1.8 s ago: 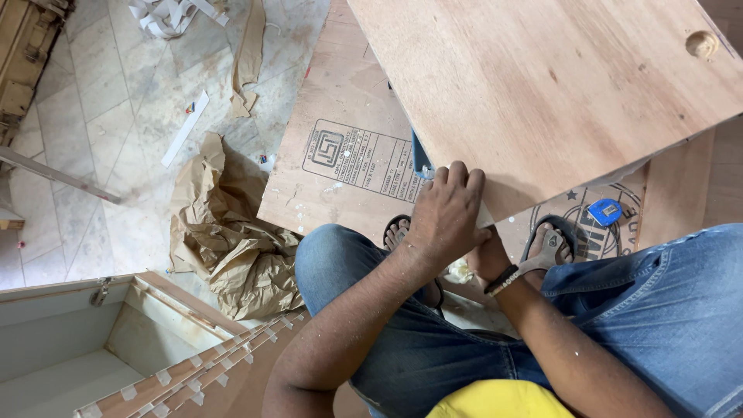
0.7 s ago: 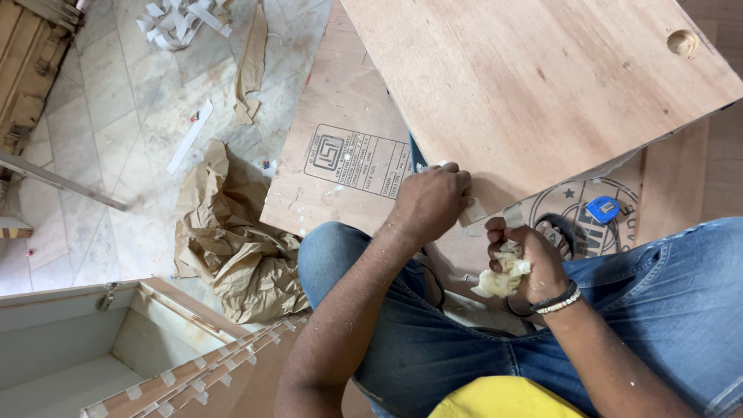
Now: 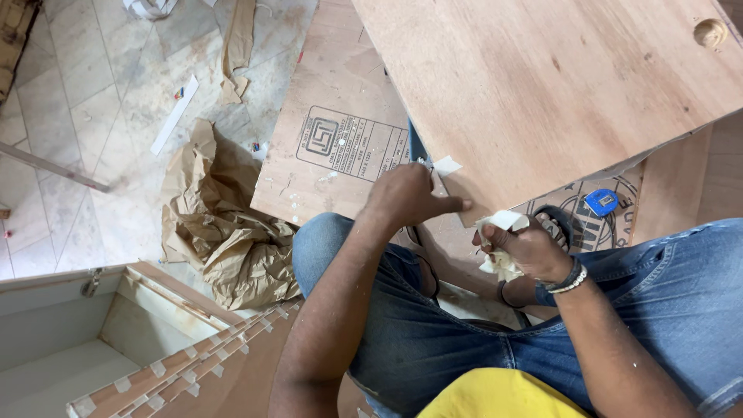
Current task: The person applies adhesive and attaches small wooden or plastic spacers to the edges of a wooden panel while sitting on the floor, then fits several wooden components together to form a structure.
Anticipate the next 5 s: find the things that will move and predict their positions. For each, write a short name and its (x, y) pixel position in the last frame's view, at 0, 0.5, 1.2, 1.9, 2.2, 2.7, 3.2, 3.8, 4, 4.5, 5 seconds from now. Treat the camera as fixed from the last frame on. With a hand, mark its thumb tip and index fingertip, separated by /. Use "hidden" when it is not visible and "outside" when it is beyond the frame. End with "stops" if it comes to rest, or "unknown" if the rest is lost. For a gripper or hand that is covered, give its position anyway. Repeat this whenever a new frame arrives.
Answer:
plywood panel with two hinge holes: (540, 64) (486, 29) (492, 40) (509, 60) (509, 60) (509, 60) (509, 60) (514, 54) (513, 52) (521, 57) (521, 57)
large crumpled masking tape wad: (502, 258) (503, 250) (494, 255) (489, 290) (462, 273) (472, 268) (471, 273) (472, 270) (471, 270) (458, 257) (456, 231)
left hand: (464, 211)/(425, 208) (456, 184)/(436, 192) (467, 207)/(440, 203) (289, 194)/(267, 181) (295, 186)/(276, 177) (222, 159)/(205, 155) (467, 218)/(476, 159) (472, 202)/(480, 161) (477, 211)/(478, 175) (476, 181)/(461, 182) (454, 202)/(456, 200)
right hand: (488, 229)/(480, 240) (483, 226)/(478, 228) (500, 226)/(503, 213) (473, 236)/(469, 225) (458, 245)/(449, 232) (470, 239)/(462, 225) (477, 236)/(465, 232) (478, 232)/(468, 224) (475, 234)/(465, 226) (479, 210)/(457, 211) (465, 202)/(453, 207)

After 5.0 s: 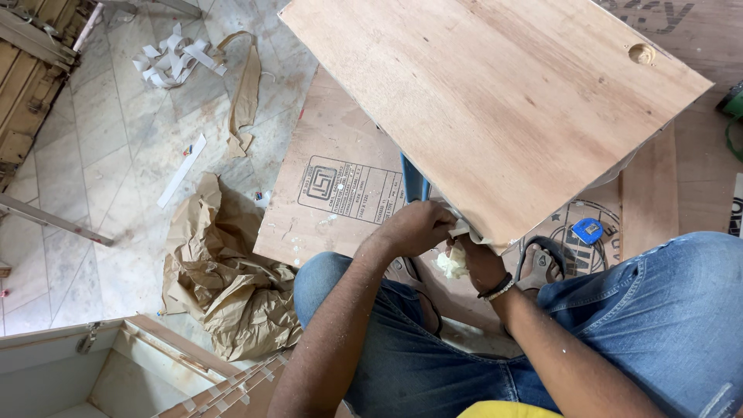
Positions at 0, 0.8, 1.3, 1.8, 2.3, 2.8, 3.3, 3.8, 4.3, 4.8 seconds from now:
plywood panel with two hinge holes: (493, 91) (493, 91) (493, 91) (493, 91) (493, 91) (493, 91) (606, 33) (693, 43) outside outside
large crumpled masking tape wad: (454, 260) (481, 247) (480, 252) (452, 252) (419, 253) (407, 232) (397, 215) stops
left hand: (450, 230)/(451, 228) (473, 263)/(477, 227) (492, 282)/(478, 258) (493, 298)/(507, 231) (441, 262)/(428, 236) (370, 186)/(371, 181) (367, 142)/(390, 153) (403, 128)/(401, 144) (645, 143)/(630, 141) outside
right hand: (460, 231)/(449, 236) (483, 238)/(481, 237) (474, 267)/(472, 251) (495, 231)/(481, 227) (441, 287)/(441, 269) (639, 207)/(631, 191) (631, 126)/(604, 118) (611, 128)/(591, 121) outside outside

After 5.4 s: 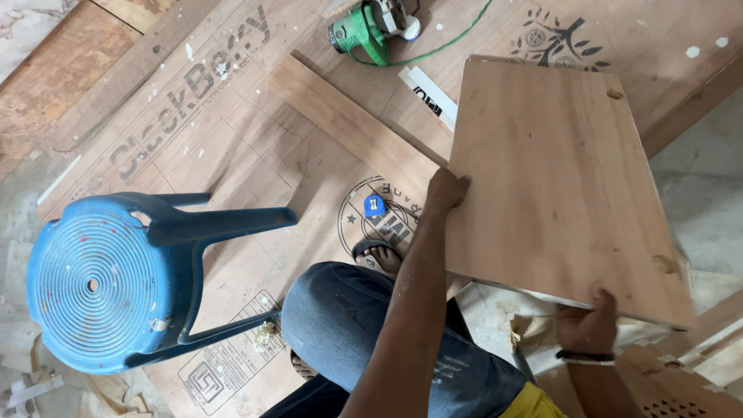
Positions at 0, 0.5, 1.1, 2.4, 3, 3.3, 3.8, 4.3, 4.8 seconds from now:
plywood panel with two hinge holes: (555, 186) (521, 133) (492, 128) hidden hidden hidden hidden hidden hidden
plywood panel with taped edges: hidden hidden hidden outside outside outside outside (124, 278) (175, 221)
left hand: (471, 177)/(453, 179) (475, 195)/(456, 174) (507, 209)/(492, 187) outside outside outside outside (137, 385)/(158, 371) (179, 307)/(209, 312)
right hand: (600, 287)/(594, 281) (528, 230)/(514, 223) (488, 204)/(475, 197) outside outside outside outside (233, 169)/(241, 166) (272, 125)/(280, 123)

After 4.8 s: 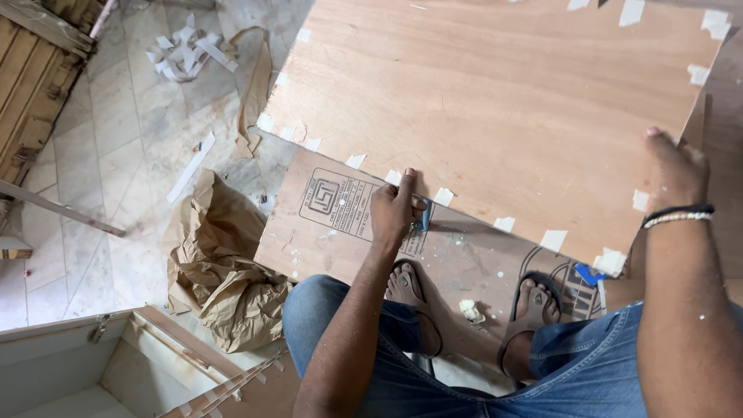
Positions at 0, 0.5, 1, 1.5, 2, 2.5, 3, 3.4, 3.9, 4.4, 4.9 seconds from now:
plywood panel with taped edges: (488, 110) (506, 86) (496, 94) (486, 78) (499, 74) (508, 79) (500, 80) stops
left hand: (410, 171)/(416, 198) (469, 191)/(476, 200) (453, 182)/(461, 191) (484, 180)/(491, 193) (492, 183)/(497, 205) (498, 184)/(497, 194) (513, 213)/(513, 225) (509, 185)/(495, 192) (511, 196)/(503, 166) (518, 211)/(507, 163) (523, 206)/(506, 151)
right hand: (650, 135)/(652, 139) (512, 187)/(521, 171) (513, 191)/(521, 191) (528, 212)/(510, 236) (514, 190)/(492, 207) (504, 203)/(500, 213) (513, 250)/(522, 223) (570, 196)/(590, 173) (570, 194)/(584, 186) (578, 179)/(586, 181) (560, 209)/(567, 195)

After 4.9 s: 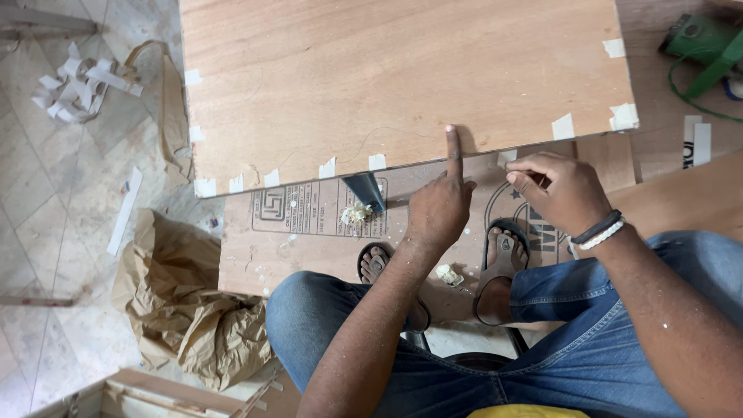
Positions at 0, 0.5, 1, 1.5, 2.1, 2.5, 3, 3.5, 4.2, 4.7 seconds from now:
plywood panel with taped edges: (404, 64) (404, 64) (404, 64) (404, 64) (404, 64) (404, 64) (404, 64) (404, 64) (404, 64) (416, 31)
small wad of masking tape pieces: hidden (469, 218) (465, 208) (463, 209) (455, 203) hidden hidden hidden (363, 166) hidden
left hand: (475, 185)/(444, 133) (479, 215)/(480, 184) (493, 209)/(467, 213) (489, 215)/(469, 212) (481, 194)/(468, 166) (484, 202)/(464, 144) (486, 195)/(469, 149) (480, 198)/(474, 155) (375, 162)/(376, 183) (265, 172)/(269, 194)
right hand: (511, 180)/(514, 165) (497, 214)/(482, 210) (554, 155)/(576, 117) (546, 152)/(567, 119) (560, 132)/(566, 132) (556, 124)/(563, 124) (564, 157)/(565, 157) (495, 230)/(493, 205) (481, 154)/(478, 126) (521, 116)/(498, 74)

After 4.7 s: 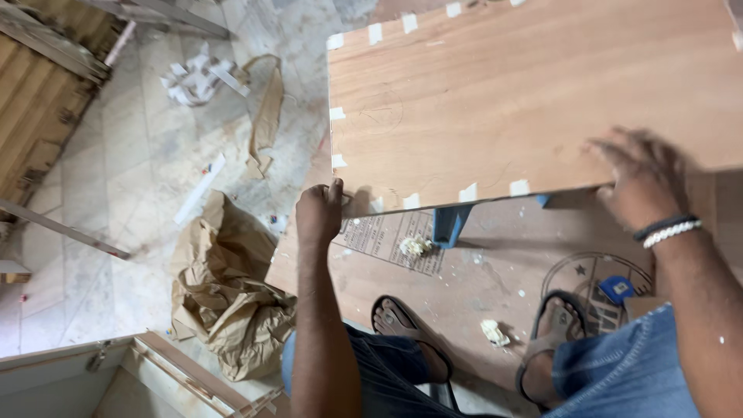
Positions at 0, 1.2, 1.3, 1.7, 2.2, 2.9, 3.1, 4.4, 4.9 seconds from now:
plywood panel with taped edges: (528, 93) (544, 96) (548, 95) (552, 92) (545, 98) (537, 94) (538, 93) (540, 98) (551, 90)
small wad of masking tape pieces: hidden hidden (480, 220) (480, 221) (481, 219) (522, 233) (496, 219) (477, 217) (496, 231)
left hand: (338, 180)/(334, 201) (471, 223)/(475, 212) (477, 226)/(476, 213) (493, 236)/(481, 216) (494, 232)/(482, 212) (540, 255)/(517, 229) (513, 230)/(490, 222) (502, 217)/(477, 222) (510, 248)/(512, 218)
right hand: (603, 192)/(590, 146) (582, 160)/(588, 154) (585, 162)/(592, 152) (590, 169)/(594, 164) (605, 162)/(609, 164) (549, 247)/(528, 248) (564, 189)/(556, 177) (531, 208)/(539, 217) (512, 239)/(522, 243)

